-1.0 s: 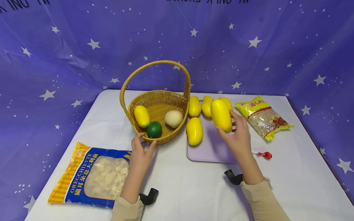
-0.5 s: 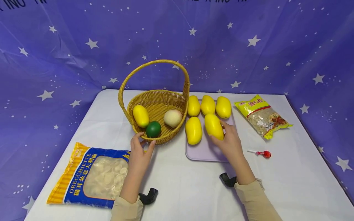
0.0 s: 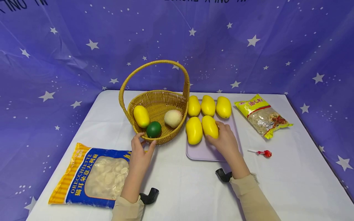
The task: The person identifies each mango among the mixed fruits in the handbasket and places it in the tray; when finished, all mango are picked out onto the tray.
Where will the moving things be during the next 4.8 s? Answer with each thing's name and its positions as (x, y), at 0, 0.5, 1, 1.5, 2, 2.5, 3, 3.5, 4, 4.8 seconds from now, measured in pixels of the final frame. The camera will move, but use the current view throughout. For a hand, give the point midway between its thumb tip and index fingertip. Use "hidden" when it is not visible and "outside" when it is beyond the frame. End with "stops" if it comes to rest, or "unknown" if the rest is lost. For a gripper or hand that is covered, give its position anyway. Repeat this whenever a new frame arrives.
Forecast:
yellow mango: (141, 117) (141, 117) (141, 117) (141, 117) (141, 117) (141, 117) (141, 117) (141, 115) (142, 114) (143, 106)
right hand: (211, 129) (210, 128) (210, 128) (211, 124) (188, 112) (158, 113) (144, 115) (141, 113) (141, 114) (146, 108)

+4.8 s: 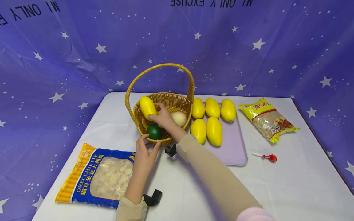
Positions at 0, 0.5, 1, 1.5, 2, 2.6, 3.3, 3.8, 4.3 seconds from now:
yellow mango: (148, 108) (163, 105) (192, 105) (233, 110) (245, 121) (240, 129) (232, 130) stops
right hand: (151, 110) (168, 109) (197, 111) (238, 116) (250, 126) (243, 135) (236, 135) (235, 135) (232, 135)

